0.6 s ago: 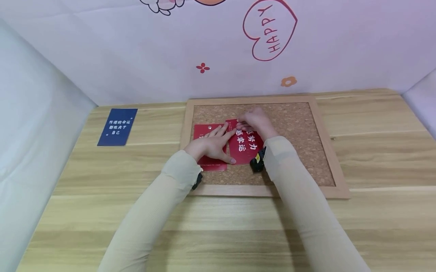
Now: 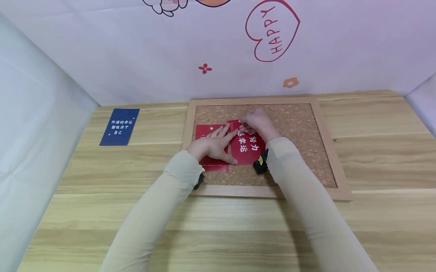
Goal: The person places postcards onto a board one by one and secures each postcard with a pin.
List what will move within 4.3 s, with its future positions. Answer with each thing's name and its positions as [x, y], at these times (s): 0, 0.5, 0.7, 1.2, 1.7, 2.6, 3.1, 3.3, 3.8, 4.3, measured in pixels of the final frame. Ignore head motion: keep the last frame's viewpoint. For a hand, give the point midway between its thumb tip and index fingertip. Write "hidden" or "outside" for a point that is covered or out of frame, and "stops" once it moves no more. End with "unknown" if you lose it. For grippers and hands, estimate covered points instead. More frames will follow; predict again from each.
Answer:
right hand: [245, 121] [245, 122] [250, 123] [291, 113] [322, 110] [320, 112] stops

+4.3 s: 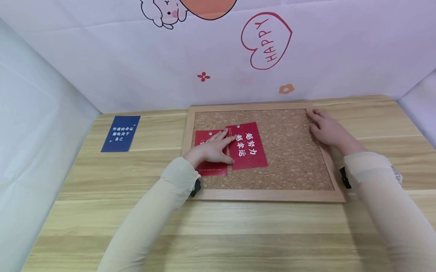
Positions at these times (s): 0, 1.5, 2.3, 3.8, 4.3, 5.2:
left hand: [240, 148] [158, 125] [150, 134] [146, 136] [139, 137] [136, 137]

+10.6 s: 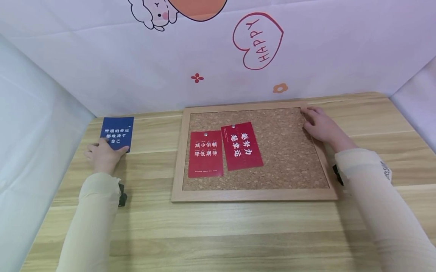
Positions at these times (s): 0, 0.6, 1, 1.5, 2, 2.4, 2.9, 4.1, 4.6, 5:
blue postcard with white text: [116, 135] [114, 136] [117, 136] [121, 130] [137, 120] [160, 115] [193, 119] [250, 137] [261, 138] [265, 137]
left hand: [120, 144] [119, 142] [113, 139] [115, 131] [132, 120] [155, 117] [189, 119] [247, 136] [257, 140] [260, 139]

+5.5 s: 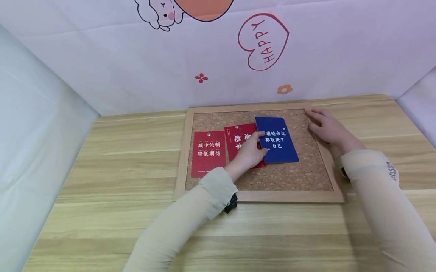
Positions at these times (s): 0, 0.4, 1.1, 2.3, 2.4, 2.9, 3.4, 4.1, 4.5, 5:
blue postcard with white text: [277, 140] [279, 141] [289, 146] [297, 152] stops
left hand: [270, 140] [273, 141] [282, 147] [297, 158] [298, 157] unknown

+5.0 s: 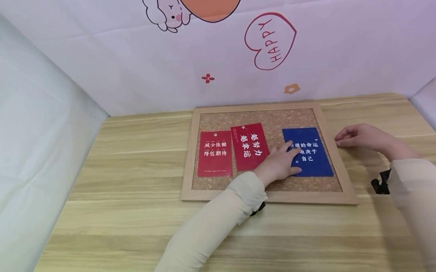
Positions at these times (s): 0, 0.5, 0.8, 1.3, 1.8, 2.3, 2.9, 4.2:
small silver pin: [337, 143] [337, 143] [335, 138] [332, 123] [313, 128] [300, 131] stops
right hand: [340, 142] [340, 144] [339, 137] [332, 121] [315, 125] [303, 131] stops

